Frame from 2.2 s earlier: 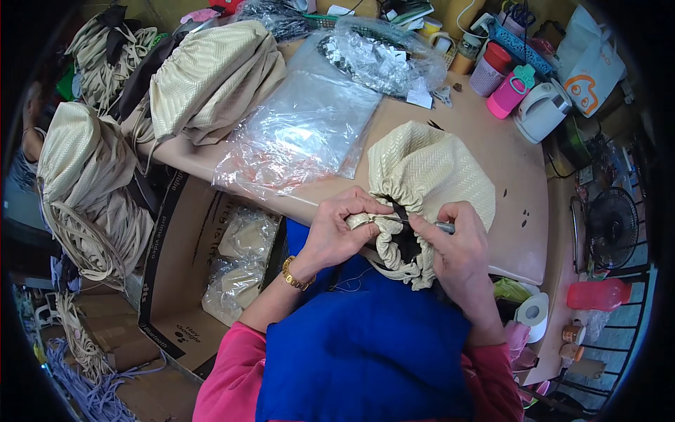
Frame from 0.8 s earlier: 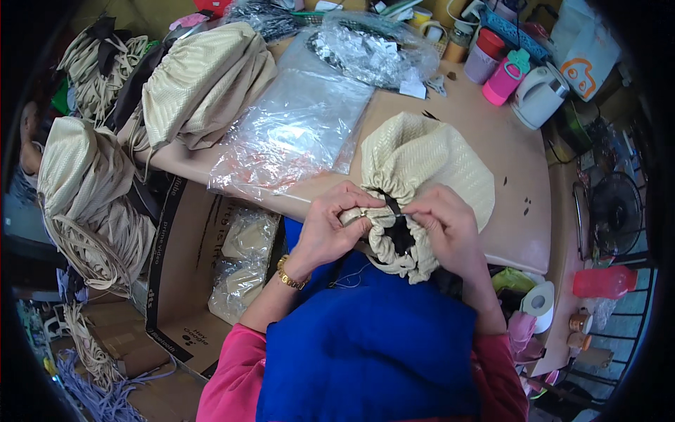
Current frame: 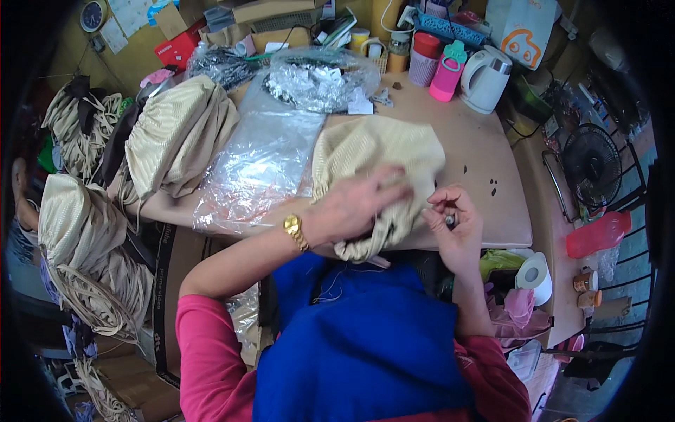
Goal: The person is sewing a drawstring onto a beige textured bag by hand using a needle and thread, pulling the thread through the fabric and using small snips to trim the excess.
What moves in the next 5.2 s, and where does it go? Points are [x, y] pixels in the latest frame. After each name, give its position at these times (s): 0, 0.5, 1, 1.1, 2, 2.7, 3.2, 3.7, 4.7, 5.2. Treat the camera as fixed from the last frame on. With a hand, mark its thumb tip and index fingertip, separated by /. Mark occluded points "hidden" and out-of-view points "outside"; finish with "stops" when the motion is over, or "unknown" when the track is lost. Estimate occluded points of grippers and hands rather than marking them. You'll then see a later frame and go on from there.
beige woven drawstring bag: [380, 177] [371, 103] [388, 103] [392, 124] [383, 165] [382, 165] [381, 165] [380, 165] [379, 166] [376, 160]
small metal thread snips: [445, 217] [435, 161] [453, 161] [418, 154] hidden [409, 208] [407, 207] [404, 207] [405, 203] [397, 200]
left hand: [382, 209]/[402, 193] [407, 130]/[416, 105] [356, 140]/[367, 107] [347, 162]/[357, 126] [360, 226]/[363, 197] [362, 231]/[373, 205] [360, 228]/[372, 204] [355, 227]/[371, 202] [356, 228]/[373, 204] [351, 218]/[367, 193]
right hand: [418, 210]/[429, 200] [397, 150]/[408, 124] [423, 141]/[437, 119] [408, 142]/[415, 125] [416, 190]/[409, 179] [424, 216]/[410, 208] [423, 214]/[410, 206] [417, 215]/[402, 204] [417, 214]/[404, 202] [418, 204]/[396, 195]

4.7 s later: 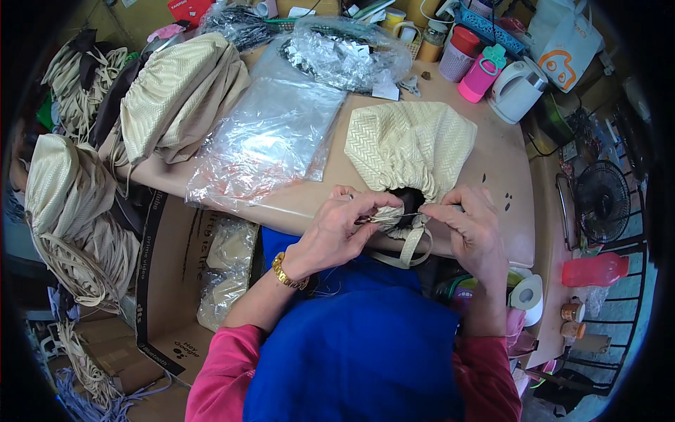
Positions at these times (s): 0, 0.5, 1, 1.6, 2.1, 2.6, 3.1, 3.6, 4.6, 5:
small metal thread snips: [430, 211] [422, 205] [423, 205] [417, 204] [416, 201] [416, 206] [414, 205] [408, 203] [412, 206] [413, 200]
left hand: [370, 226]/[394, 204] [367, 216]/[391, 192] stops
right hand: [439, 224]/[430, 210] [442, 213]/[423, 201] [444, 212]/[420, 201] [425, 223]/[412, 201] [426, 215]/[410, 199] [435, 216]/[413, 205] [425, 225]/[408, 202] [424, 221]/[406, 198] [433, 216]/[411, 211] [432, 219]/[412, 202]

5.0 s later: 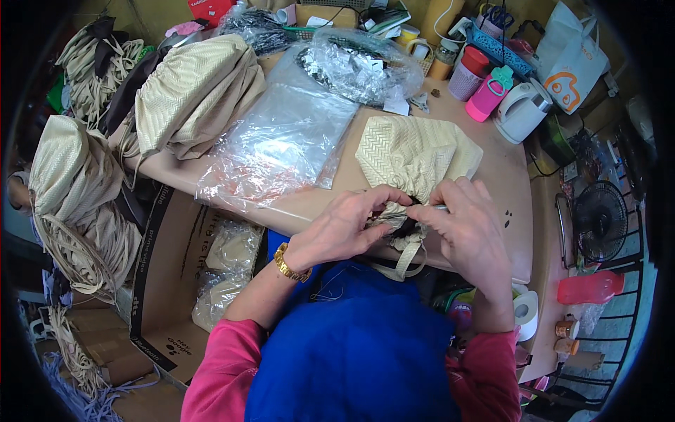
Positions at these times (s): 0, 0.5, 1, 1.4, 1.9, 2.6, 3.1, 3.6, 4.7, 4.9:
beige woven drawstring bag: [413, 172] [415, 170] [414, 171] [412, 163] [419, 175] [418, 177] [415, 183] stops
small metal thread snips: [420, 211] [418, 205] [419, 209] [428, 185] [439, 199] [436, 200] [431, 198] [424, 199] [423, 210] [421, 200]
left hand: [387, 231]/[402, 202] [388, 227]/[399, 196] [381, 231]/[400, 195] [370, 197]/[396, 194] [374, 199]/[378, 183] [377, 199]/[377, 186] [374, 204]/[375, 192] stops
right hand: [436, 229]/[419, 212] [430, 213]/[423, 206] [427, 206]/[421, 204] [434, 188]/[423, 188] [449, 206]/[446, 193] [451, 215]/[438, 194] [447, 211]/[429, 194] [441, 210]/[422, 195] stops

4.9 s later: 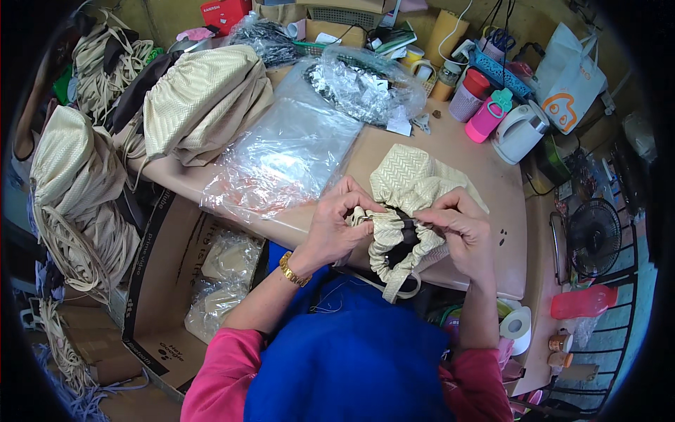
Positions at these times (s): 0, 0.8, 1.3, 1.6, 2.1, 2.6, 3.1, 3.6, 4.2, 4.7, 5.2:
beige woven drawstring bag: [418, 205] [420, 205] [419, 206] [421, 206] [420, 207] [421, 207] [427, 207] [423, 220] [421, 219] stops
small metal thread snips: [422, 218] [416, 220] [420, 224] [418, 222] [415, 213] [418, 221] [416, 213] [414, 206] [407, 210] [435, 214] [443, 230]
left hand: [378, 224]/[377, 211] [378, 226]/[379, 214] [378, 230]/[385, 219] [382, 231]/[387, 218] [378, 231]/[383, 219] [380, 232]/[387, 219] [386, 235]/[392, 220] [383, 238]/[381, 225] stops
right hand: [441, 230]/[419, 214] [431, 239]/[411, 217] [436, 241]/[420, 219] [435, 239]/[422, 218] [430, 211]/[425, 207] [439, 225]/[428, 218] [422, 262]/[421, 245] [424, 210]/[415, 207] [416, 218]/[407, 212] [444, 225]/[431, 218] [450, 240]/[440, 230]

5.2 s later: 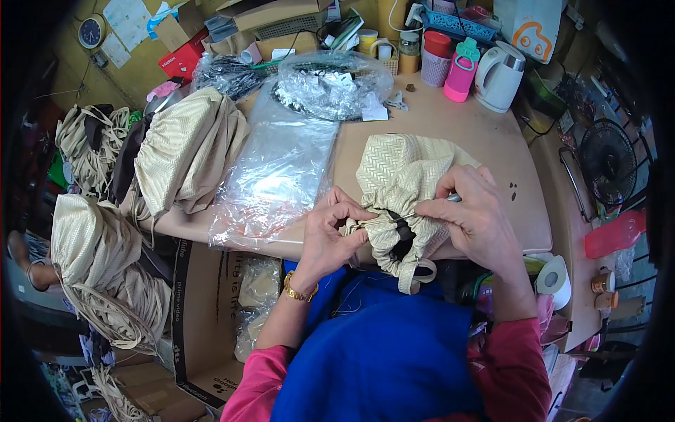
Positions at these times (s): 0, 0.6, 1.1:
small metal thread snips: [430, 208] [419, 219] [428, 206]
right hand: [441, 216]/[426, 209] [435, 237]/[419, 214] [446, 216]/[420, 207]

